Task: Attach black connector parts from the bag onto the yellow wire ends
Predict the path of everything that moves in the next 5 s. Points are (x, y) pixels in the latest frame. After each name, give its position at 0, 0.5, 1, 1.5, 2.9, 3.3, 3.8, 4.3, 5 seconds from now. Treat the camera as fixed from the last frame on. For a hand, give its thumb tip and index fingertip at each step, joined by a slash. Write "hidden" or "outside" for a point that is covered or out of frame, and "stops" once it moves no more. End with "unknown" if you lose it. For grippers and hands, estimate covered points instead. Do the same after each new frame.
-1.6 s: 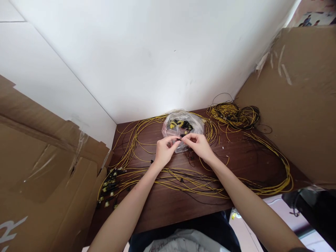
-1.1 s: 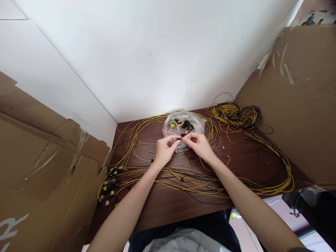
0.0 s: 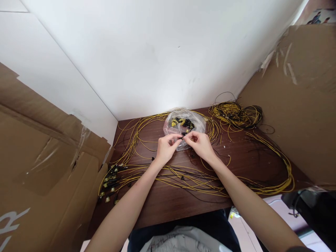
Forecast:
left hand: (181, 140)/(182, 137) (181, 140)/(182, 138) (178, 141)/(176, 141) (180, 139)/(178, 139) (180, 141)/(182, 138) stops

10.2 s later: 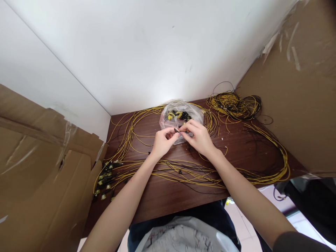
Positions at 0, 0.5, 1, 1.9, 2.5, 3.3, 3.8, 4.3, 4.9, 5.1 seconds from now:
right hand: (183, 132)/(179, 132) (183, 133)/(180, 134) (181, 133)/(180, 134) (180, 132)/(182, 135) (181, 133)/(181, 135) (179, 132)/(180, 134) (180, 133)/(185, 130) stops

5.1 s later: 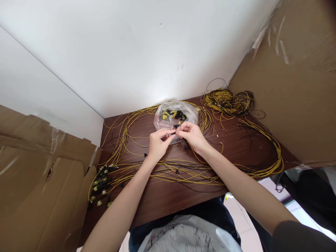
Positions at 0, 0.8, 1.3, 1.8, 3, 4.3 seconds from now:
right hand: (176, 134)/(182, 131) (174, 133)/(179, 131) (174, 132)/(176, 134) (176, 129)/(179, 132) (173, 132)/(175, 132) (176, 132)/(176, 135)

